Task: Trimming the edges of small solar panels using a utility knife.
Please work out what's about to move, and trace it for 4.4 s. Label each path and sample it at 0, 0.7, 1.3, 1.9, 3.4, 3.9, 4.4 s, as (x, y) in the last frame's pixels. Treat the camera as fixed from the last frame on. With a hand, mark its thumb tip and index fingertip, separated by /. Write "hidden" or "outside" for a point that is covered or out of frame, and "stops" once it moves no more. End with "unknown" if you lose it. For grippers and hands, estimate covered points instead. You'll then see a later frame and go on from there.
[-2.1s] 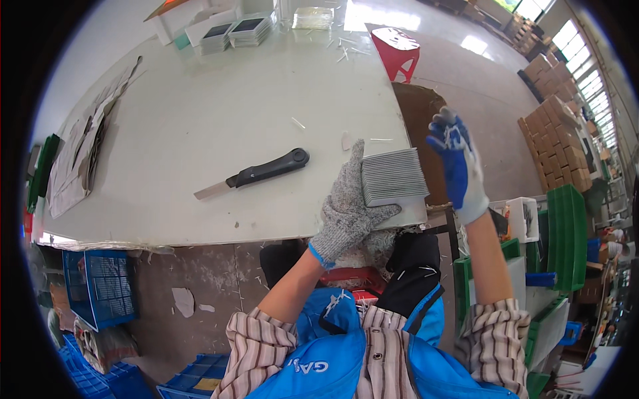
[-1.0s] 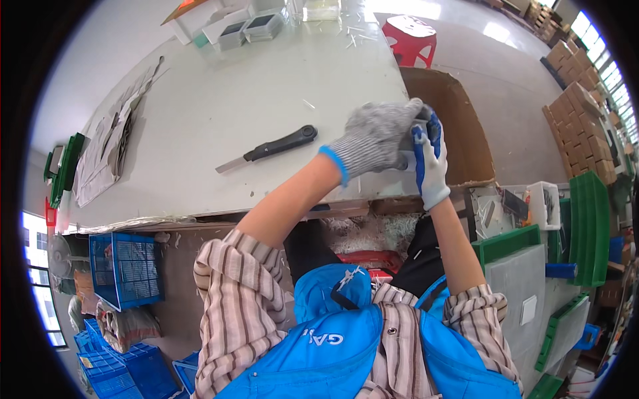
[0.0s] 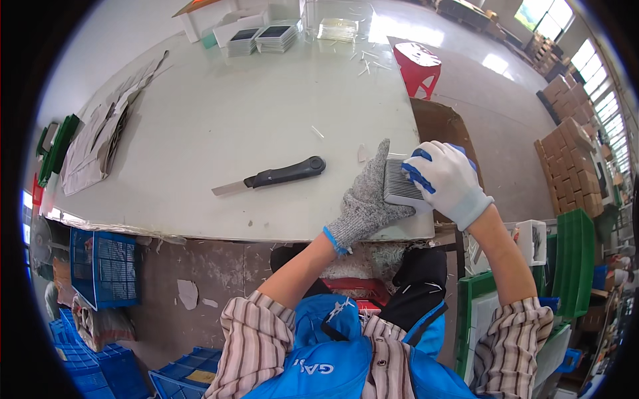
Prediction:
thick squared stack of small solar panels: (405, 183) (407, 183) (415, 184) (377, 179) (528, 276) (528, 271) (520, 274)
left hand: (413, 209)/(384, 143) (414, 209)/(381, 143) (412, 211)/(380, 144) (401, 211)/(399, 172) (420, 296)/(432, 273) (497, 268)/(506, 257) (511, 271)/(514, 262)
right hand: (418, 177)/(411, 165) (418, 175)/(411, 163) (449, 150)/(444, 130) (387, 211)/(373, 144) (524, 280)/(542, 273) (526, 281)/(536, 259) (525, 281)/(525, 262)

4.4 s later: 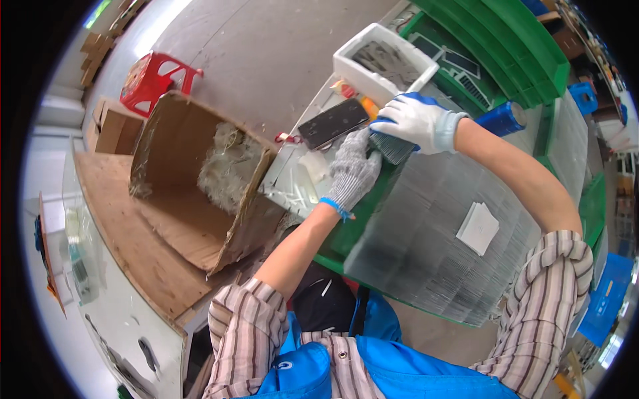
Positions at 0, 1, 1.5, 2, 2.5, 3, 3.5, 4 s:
thick squared stack of small solar panels: (393, 143) (377, 154) (374, 156) (381, 157) (380, 152) (383, 150) stops
left hand: (373, 155)/(369, 134) (374, 175)/(358, 141) (369, 177)/(355, 140) (377, 177)/(364, 142) (377, 172)/(363, 140) (373, 173)/(362, 143) stops
right hand: (415, 142)/(376, 127) (398, 158)/(355, 143) (367, 164)/(349, 133) (366, 134)/(384, 104) (373, 125)/(390, 106) (370, 134)/(391, 110) (371, 129)/(387, 111) (377, 126)/(385, 108)

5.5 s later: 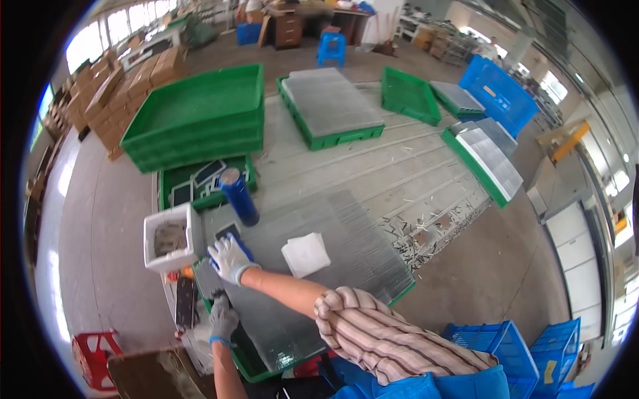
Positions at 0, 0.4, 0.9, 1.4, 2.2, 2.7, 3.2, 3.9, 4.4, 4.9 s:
left hand: (228, 307)/(227, 296) (231, 305)/(228, 293) (224, 301)/(223, 294) (226, 293)/(218, 289) outside outside outside unknown
right hand: (212, 262)/(210, 246) (212, 255)/(210, 243) (212, 258)/(209, 245) (213, 253)/(210, 241) outside/(287, 396) outside/(281, 398) outside unknown

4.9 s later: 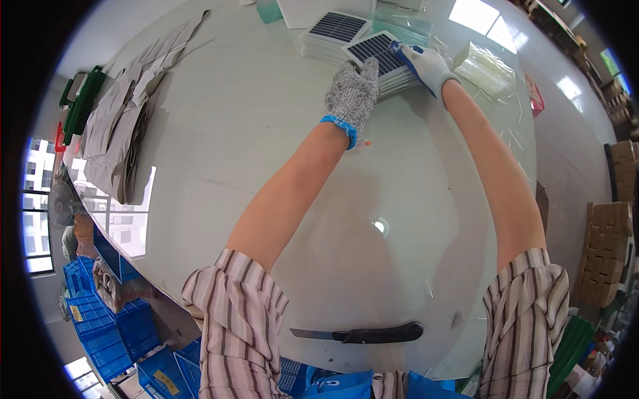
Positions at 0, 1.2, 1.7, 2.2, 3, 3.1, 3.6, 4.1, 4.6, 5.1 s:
black-handled utility knife: (359, 335) (344, 326) (470, 369) (468, 392) (469, 374) (474, 368) (478, 360) (478, 345) (471, 356) (468, 354)
loose pile of small solar panels: (380, 62) (314, 226) (324, 204) (368, 203) (394, 296) (403, 306) stops
small white-edged solar panel: hidden hidden hidden hidden hidden hidden (475, 376) (479, 355) stops
left hand: (375, 62)/(359, 71) (285, 279)/(266, 277) (355, 216)/(346, 195) (405, 218)/(390, 191) (428, 318)/(415, 290) (429, 321)/(429, 302) (463, 374)/(477, 368) (479, 357)/(486, 348) (483, 346)/(493, 342) (483, 348)/(493, 341)
right hand: (396, 47)/(408, 62) (334, 315)/(344, 291) (450, 372)/(462, 359) (456, 397)/(457, 389) (459, 379)/(457, 372) (463, 372)/(460, 365) (471, 362)/(469, 355) (466, 341)/(467, 335) (458, 349)/(457, 346) (454, 351)/(468, 344)

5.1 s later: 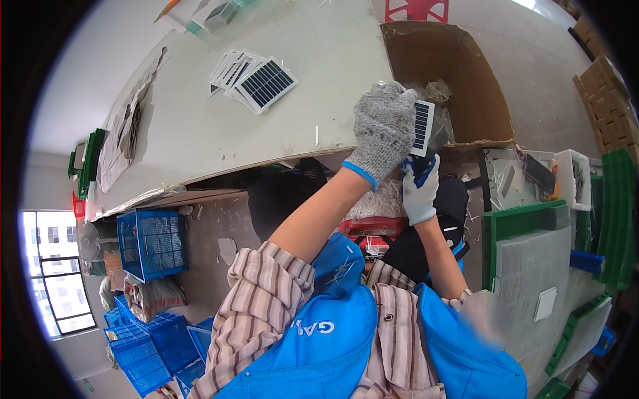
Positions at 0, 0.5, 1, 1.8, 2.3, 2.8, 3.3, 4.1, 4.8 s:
black-handled utility knife: (425, 158) (428, 152) (430, 147) (431, 154) (423, 99) (412, 176) (420, 164) (431, 145) (402, 100)
left hand: (408, 111)/(412, 93) (414, 120)/(412, 98) (402, 121)/(401, 100) (408, 111)/(406, 93) (420, 120)/(414, 99) (407, 117)/(416, 104) (413, 118)/(413, 100) (407, 115)/(410, 99) (408, 114)/(409, 95)
right hand: (407, 164)/(420, 149) (419, 131)/(419, 118) (411, 149)/(409, 153) (409, 165)/(425, 150) (418, 121)/(407, 112) (397, 179)/(396, 176) (406, 144)/(425, 128) (409, 149)/(407, 150) (409, 125)/(410, 115)

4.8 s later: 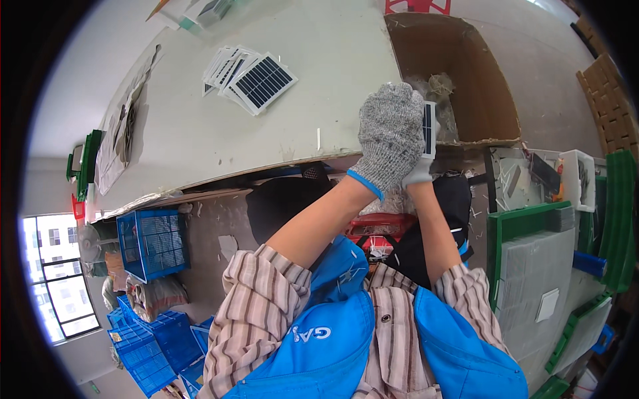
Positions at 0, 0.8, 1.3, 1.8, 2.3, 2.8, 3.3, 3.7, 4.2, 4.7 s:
black-handled utility knife: (406, 100) (364, 48) (449, 124) (431, 154) (432, 151) (433, 147) (424, 165) (423, 173) (421, 184) hidden
small white-edged solar panel: (421, 130) (344, 35) (344, 46) stops
small white-edged solar panel: hidden (277, 87) (404, 124) (413, 129) (413, 127) (410, 131) (412, 133) (411, 139) (414, 135) (407, 136)
left hand: (413, 116)/(414, 96) (298, 101)/(266, 67) (400, 124)/(405, 95) (406, 115)/(407, 102) (409, 119)/(408, 97) (404, 124)/(404, 104) (406, 121)/(407, 99) (413, 128)/(401, 104) (407, 124)/(409, 105) (407, 126)/(396, 105)
right hand: (411, 125)/(413, 114) (369, 49)/(363, 34) (430, 127)/(430, 125) (405, 158)/(404, 160) (422, 128)/(410, 112) (410, 147)/(407, 147) (406, 164)/(423, 150) (412, 141)/(410, 128) (391, 194)/(398, 179) (416, 137)/(409, 128)

